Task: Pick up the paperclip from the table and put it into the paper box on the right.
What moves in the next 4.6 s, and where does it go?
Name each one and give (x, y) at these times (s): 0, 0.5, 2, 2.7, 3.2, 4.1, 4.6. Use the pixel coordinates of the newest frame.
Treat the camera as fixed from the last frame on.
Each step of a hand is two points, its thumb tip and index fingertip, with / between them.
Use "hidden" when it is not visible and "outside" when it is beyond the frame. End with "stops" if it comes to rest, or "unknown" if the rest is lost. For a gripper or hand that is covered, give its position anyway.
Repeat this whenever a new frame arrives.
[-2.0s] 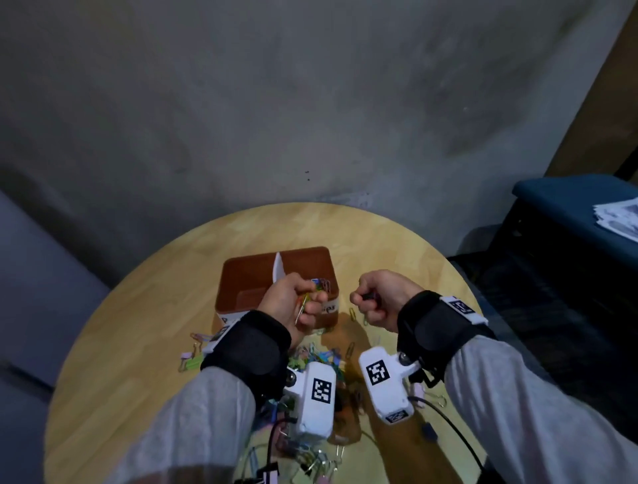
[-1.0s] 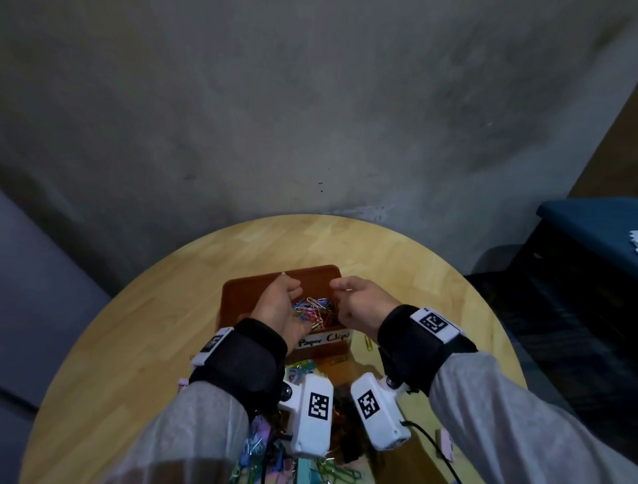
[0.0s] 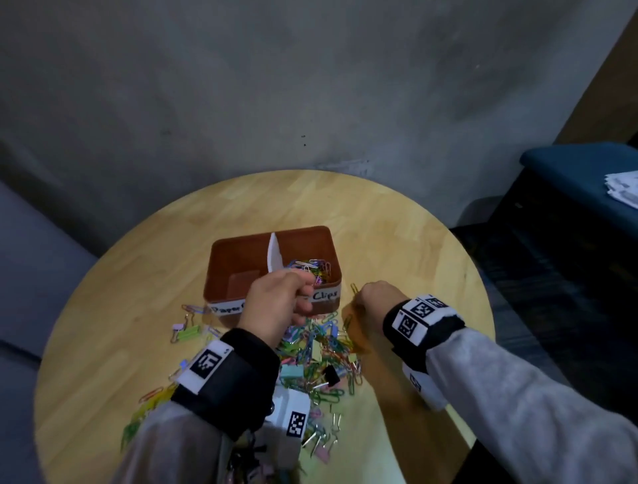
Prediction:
bunch of green and yellow paperclips: hidden hidden hidden (402, 332) (407, 334) (415, 338) hidden
left hand: (297, 278)/(314, 279) (324, 319)/(331, 316) (322, 329)/(322, 335) (338, 346)/(335, 338) (324, 335)/(325, 346) (322, 331)/(317, 331) (348, 339)/(340, 332)
right hand: (367, 312)/(363, 309) (385, 315)/(372, 300) (383, 339)/(370, 336) (400, 319)/(394, 320) (377, 351)/(363, 328) (415, 332)/(417, 330) (380, 322)/(390, 329)

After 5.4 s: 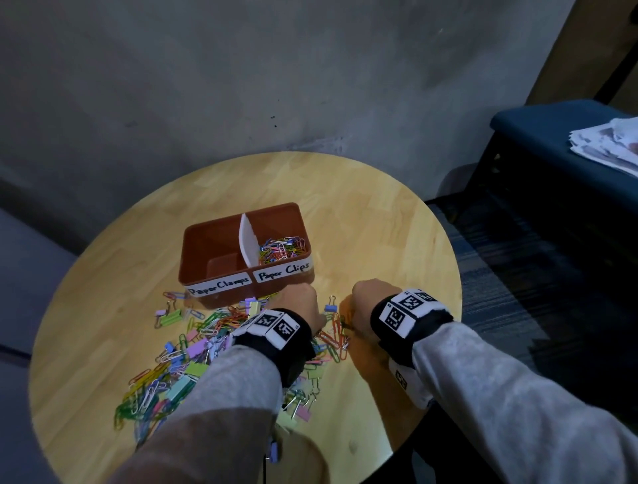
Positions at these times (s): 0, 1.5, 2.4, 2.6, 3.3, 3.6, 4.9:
left hand: (319, 313)/(308, 314) (317, 311)/(309, 315) (305, 265)/(307, 283) (320, 295)/(319, 308) (320, 319)/(310, 316) (325, 302)/(314, 309) (245, 204)/(262, 219)
right hand: (362, 313)/(366, 316) (343, 312)/(350, 315) (356, 269)/(357, 282) (362, 301)/(343, 300) (353, 329)/(359, 330) (353, 304)/(358, 314) (294, 219)/(284, 215)

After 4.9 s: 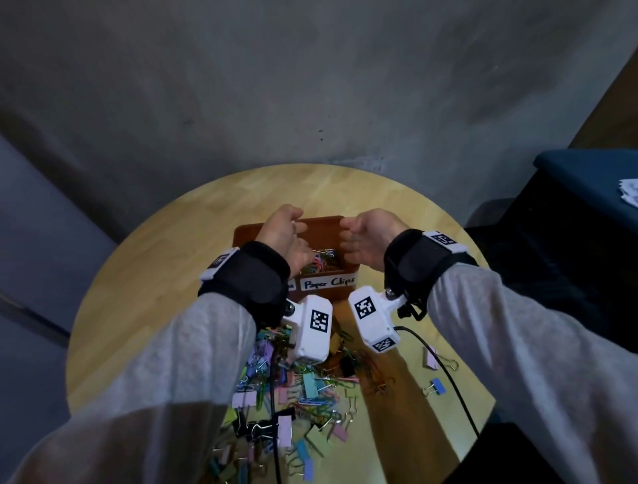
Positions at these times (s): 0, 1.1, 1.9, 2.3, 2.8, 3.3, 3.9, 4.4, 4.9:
bunch of mostly green paperclips: hidden hidden hidden hidden (335, 338) (325, 314) (314, 323) hidden hidden
left hand: (305, 212)/(315, 228) (327, 347)/(332, 329) (326, 334)/(341, 338) (327, 338)/(334, 337) (343, 320)/(337, 327) (324, 298)/(329, 299) (327, 300)/(331, 308) (344, 327)/(343, 337) (335, 328)/(332, 334)
right hand: (350, 232)/(337, 226) (360, 335)/(340, 328) (398, 314)/(393, 318) (381, 327)/(384, 333) (394, 333)/(385, 339) (376, 349)/(379, 343) (398, 327)/(398, 329) (384, 327)/(368, 328) (378, 352)/(377, 339)

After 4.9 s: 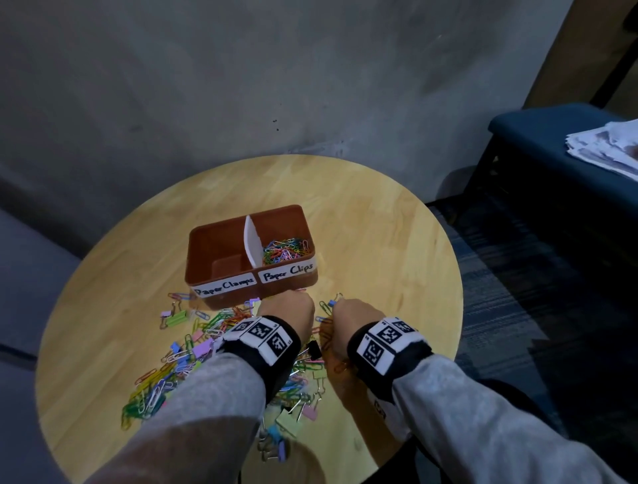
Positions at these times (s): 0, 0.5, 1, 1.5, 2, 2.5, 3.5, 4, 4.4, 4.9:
bunch of mostly green paperclips: hidden hidden (278, 306) (280, 299) (274, 242) hidden hidden hidden hidden hidden
left hand: (299, 315)/(299, 321) (310, 309)/(300, 317) (281, 304)/(277, 311) (287, 283)/(290, 286) (257, 210)/(266, 213) (289, 290)/(296, 301) (307, 342)/(301, 332) unknown
right hand: (341, 332)/(342, 319) (345, 333)/(346, 329) (337, 321)/(341, 324) (359, 275)/(358, 278) (302, 224)/(290, 222) (332, 304)/(321, 301) (324, 328)/(324, 328) unknown

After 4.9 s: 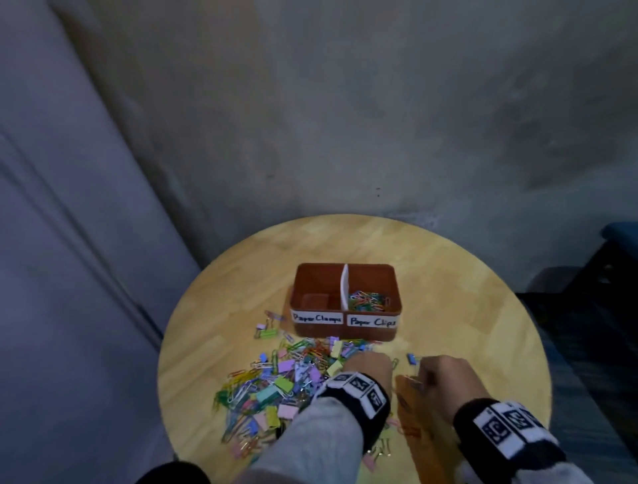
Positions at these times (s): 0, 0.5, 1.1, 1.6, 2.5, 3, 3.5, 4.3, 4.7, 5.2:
bunch of mostly blue paperclips: hidden (435, 362) (460, 369) (452, 383) hidden hidden hidden (412, 368) hidden hidden
left hand: (371, 379)/(372, 379) (366, 364)/(369, 371) (382, 371)/(384, 370) (394, 362)/(394, 358) (395, 380)/(393, 384) (403, 387)/(405, 389) (409, 387)/(392, 392) (338, 334)/(336, 349) (341, 346)/(341, 357) (321, 320)/(326, 328)
right hand: (425, 384)/(427, 393) (432, 379)/(440, 375) (458, 350)/(451, 354) (457, 357)/(441, 361) (445, 357)/(453, 365) (434, 360)/(445, 371) (450, 349)/(459, 353) (412, 348)/(405, 353) (371, 345)/(370, 354) (370, 354)/(369, 356)

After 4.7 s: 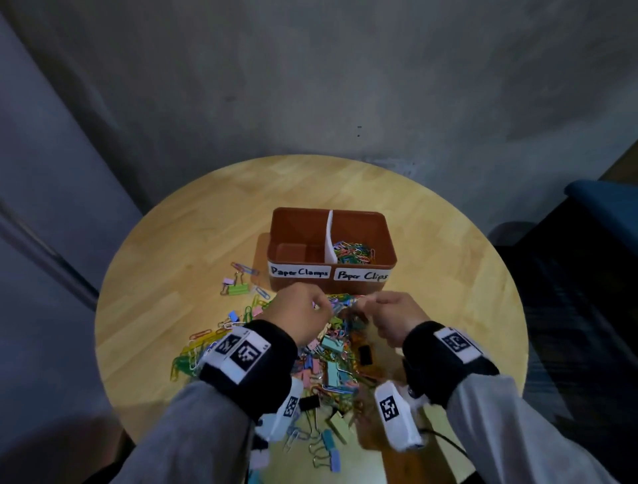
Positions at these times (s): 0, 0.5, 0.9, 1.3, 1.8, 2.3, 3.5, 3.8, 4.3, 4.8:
bunch of mostly blue paperclips: hidden hidden hidden (402, 319) (429, 332) (447, 351) (440, 337) (433, 286) (386, 237) hidden
bunch of green, white and blue paperclips: hidden hidden hidden hidden hidden hidden (367, 285) (347, 274) (345, 238) hidden
left hand: (330, 303)/(330, 315) (309, 275)/(314, 283) (316, 287)/(322, 300) (352, 312)/(348, 322) (349, 319)/(344, 324) (374, 328)/(362, 318) (373, 271)/(380, 278) (349, 234)/(375, 255) (345, 194)/(350, 223) (323, 232)/(350, 248)
right hand: (361, 300)/(360, 310) (357, 310)/(355, 311) (368, 311)/(370, 318) (396, 314)/(399, 317) (430, 304)/(418, 316) (444, 325)/(442, 334) (431, 308)/(427, 314) (432, 253)/(420, 262) (395, 201)/(375, 212) (390, 261)/(383, 265)

